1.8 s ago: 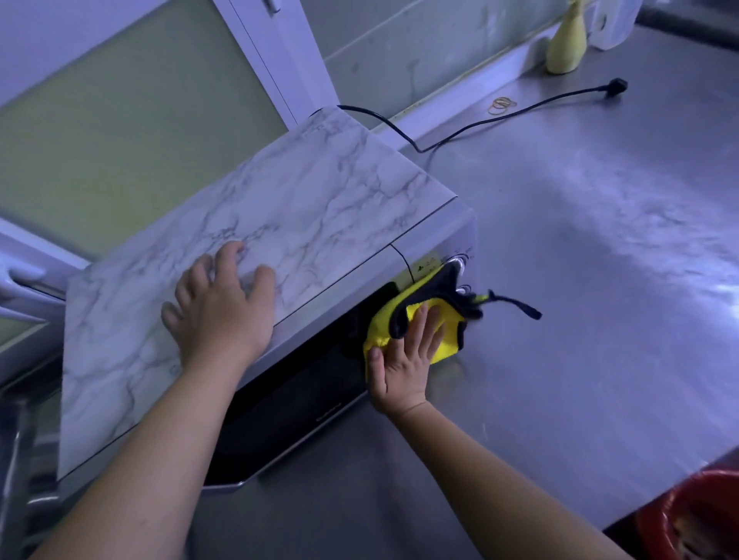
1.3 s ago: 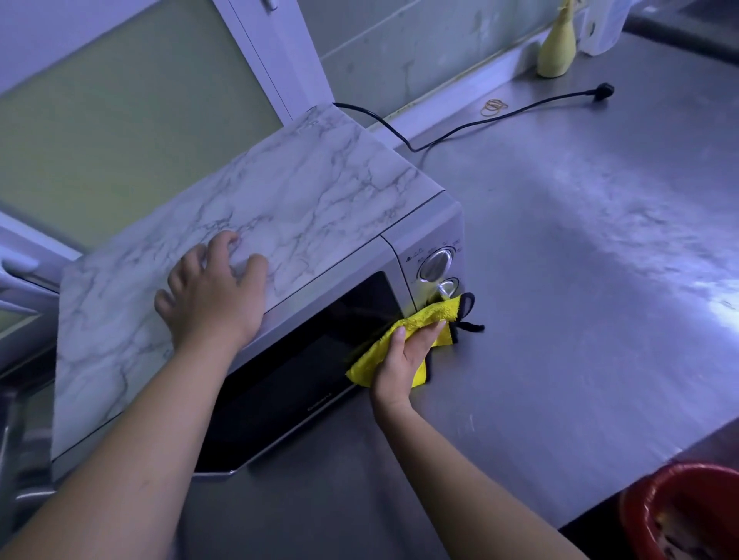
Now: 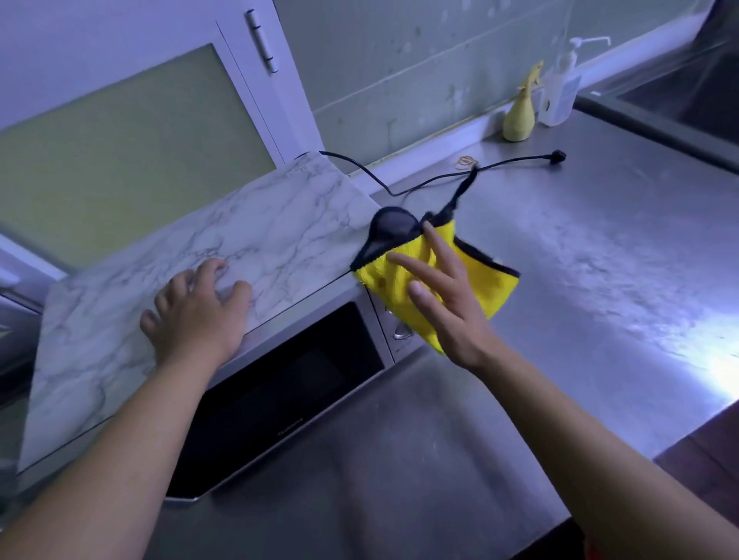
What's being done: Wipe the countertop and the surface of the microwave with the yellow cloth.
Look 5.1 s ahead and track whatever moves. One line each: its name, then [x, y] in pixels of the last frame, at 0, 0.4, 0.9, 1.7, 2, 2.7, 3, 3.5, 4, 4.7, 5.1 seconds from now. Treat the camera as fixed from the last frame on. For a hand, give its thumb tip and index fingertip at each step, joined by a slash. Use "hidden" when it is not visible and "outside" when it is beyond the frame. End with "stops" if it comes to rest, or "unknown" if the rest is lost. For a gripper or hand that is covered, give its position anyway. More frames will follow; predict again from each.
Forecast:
yellow cloth with black trim: [433, 271] [402, 270] [418, 321] [367, 406] [386, 454] [393, 351] [401, 372] [482, 273] [404, 305] [456, 232] [370, 260]
right hand: [409, 284]/[396, 257] [394, 264]/[409, 222] [432, 287]/[424, 311] [364, 391]/[363, 390] [389, 412]/[386, 418] [383, 357]/[376, 332] [378, 381]/[365, 364] [455, 283]/[447, 262] [367, 330]/[373, 284] [429, 255]/[409, 241] [332, 286]/[332, 247]

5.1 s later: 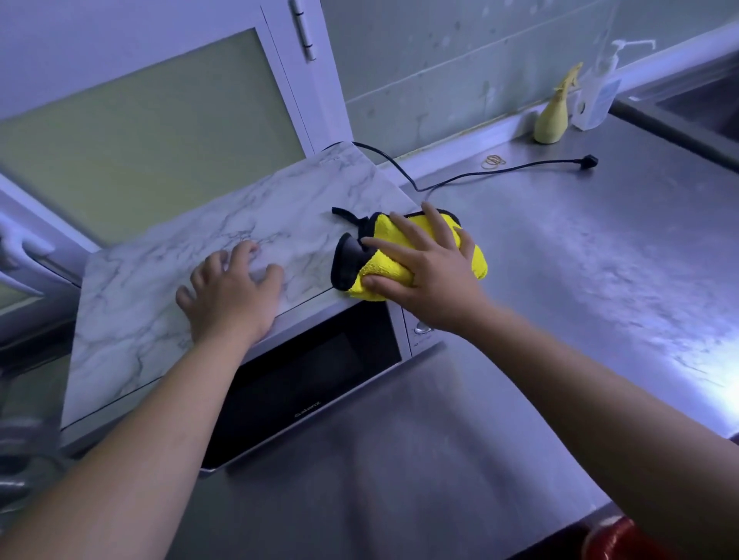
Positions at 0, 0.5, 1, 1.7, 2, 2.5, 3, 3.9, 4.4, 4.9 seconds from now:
yellow cloth with black trim: [402, 254] [454, 294] [444, 343] [254, 481] [278, 517] [332, 458] outside [85, 427] [193, 459] [205, 476]
left hand: [268, 268]/[256, 249] [269, 267]/[255, 249] [269, 265]/[254, 248] [267, 264]/[255, 248] [269, 266]/[257, 253] [249, 405]/[246, 387] outside/[136, 559] [27, 418]/[56, 397] [195, 457]/[180, 437] [196, 463]/[206, 463]
right hand: [364, 277]/[365, 238] [447, 282]/[436, 299] [458, 308]/[435, 326] [281, 433]/[258, 448] [291, 445]/[261, 464] [348, 408]/[327, 420] [146, 443]/[151, 429] [157, 314]/[190, 296] [169, 313]/[186, 293] [167, 312]/[184, 292]

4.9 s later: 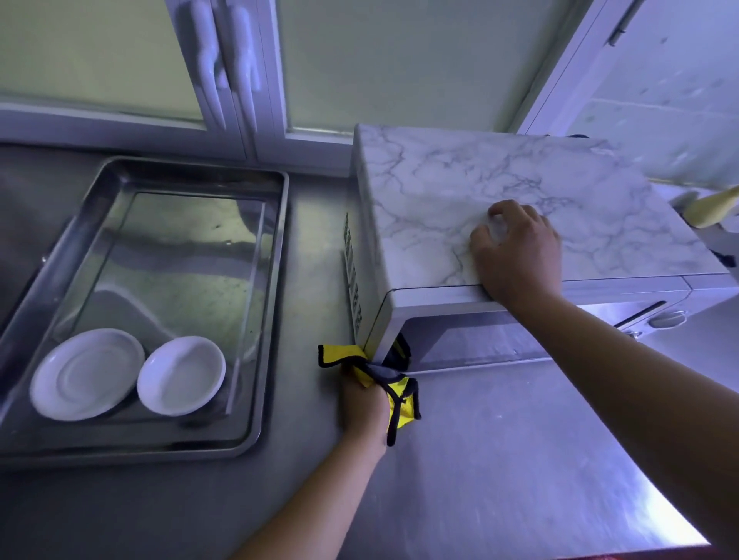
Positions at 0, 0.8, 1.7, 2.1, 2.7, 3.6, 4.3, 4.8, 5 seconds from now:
yellow cloth with black trim: [379, 379] [517, 417] [652, 460] outside outside [623, 137] [730, 281] outside outside
microwave with marble-patterned top: [525, 242] [525, 242] [525, 242] [525, 242] [516, 255] [470, 241] [486, 283] [557, 333] [560, 331]
left hand: [373, 364]/[380, 368] [493, 393]/[517, 394] [634, 357]/[634, 385] [622, 317]/[601, 317] [502, 240]/[420, 282] [430, 213]/[414, 232] [433, 181]/[388, 189] [534, 433]/[498, 380] [523, 428]/[509, 387]
right hand: [486, 226]/[490, 213] [484, 228]/[490, 220] [690, 436]/[602, 429] outside/[737, 327] outside [635, 158]/[621, 160] [736, 317]/[736, 311] outside outside

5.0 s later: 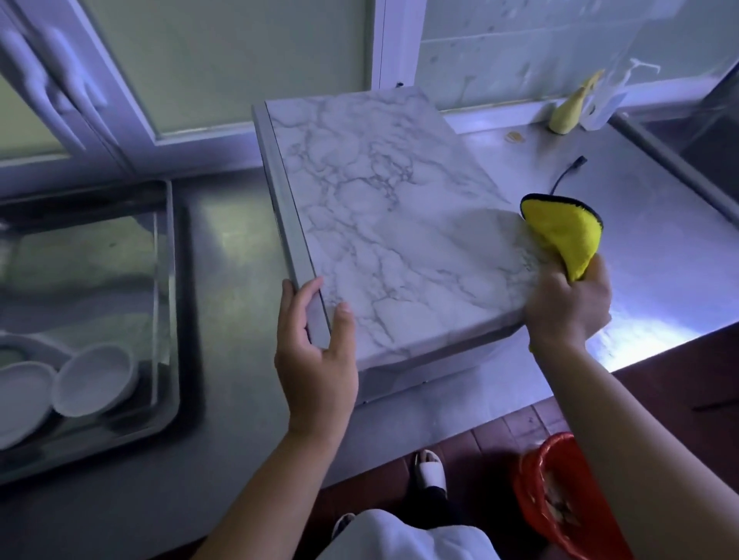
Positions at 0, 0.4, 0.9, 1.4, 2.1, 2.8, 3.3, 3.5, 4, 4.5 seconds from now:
yellow cloth with black trim: [566, 233] [537, 169] [564, 210] [549, 387] [588, 291] [516, 223] [483, 284] [469, 291] [416, 317] [461, 372]
microwave with marble-patterned top: [398, 237] [389, 196] [392, 199] [373, 195] stops
left hand: [341, 307]/[325, 280] [348, 231]/[334, 215] [352, 221]/[335, 203] [437, 190]/[425, 159] [472, 194]/[465, 167] [475, 193]/[466, 170] [471, 191]/[467, 169] [474, 190]/[468, 169] [474, 189]/[466, 169] [468, 185]/[464, 165]
right hand: [563, 283]/[568, 277] [534, 211]/[538, 203] [571, 228]/[556, 202] [591, 343]/[572, 359] [622, 279]/[631, 261] [524, 205]/[559, 198] [511, 261]/[511, 248] [508, 271]/[502, 268] [473, 300]/[433, 288] [495, 347]/[462, 343]

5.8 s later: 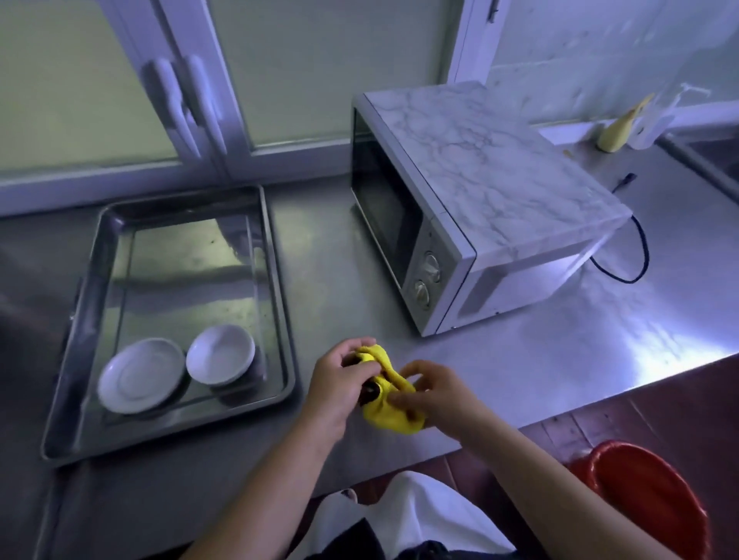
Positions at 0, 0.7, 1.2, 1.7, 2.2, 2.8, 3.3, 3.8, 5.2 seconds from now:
yellow cloth with black trim: [387, 390] [411, 371] [426, 378] [447, 399] [455, 389] [450, 400] [445, 385] [434, 411] [568, 368]
left hand: [381, 369]/[380, 344] [385, 394]/[386, 363] [391, 372]/[405, 354] [439, 432]/[421, 354] [448, 399]/[440, 346] [414, 386]/[436, 370] [400, 351]/[421, 355] [405, 352]/[413, 352] [563, 371]/[551, 342]
right hand: [388, 397]/[398, 386] [469, 365]/[449, 335] [483, 374]/[468, 360] [476, 380]/[461, 366] [473, 377]/[458, 357] [509, 392]/[478, 385] [488, 399]/[476, 385] [474, 374]/[472, 365] [632, 358]/[559, 341]

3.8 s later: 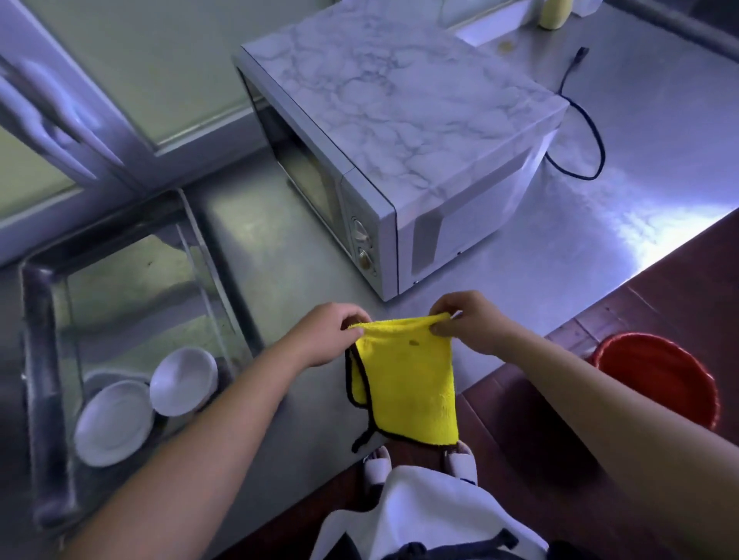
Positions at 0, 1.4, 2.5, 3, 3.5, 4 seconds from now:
yellow cloth with black trim: [404, 381] [525, 304] [527, 166] [519, 175] [527, 149] [509, 184]
left hand: [360, 330]/[370, 327] [522, 308]/[506, 278] [446, 118]/[432, 95] stops
right hand: [437, 331]/[433, 323] [585, 279]/[511, 277] [511, 190]/[521, 148] [518, 161]/[549, 157] [537, 140]/[567, 137] [500, 190]/[537, 168]

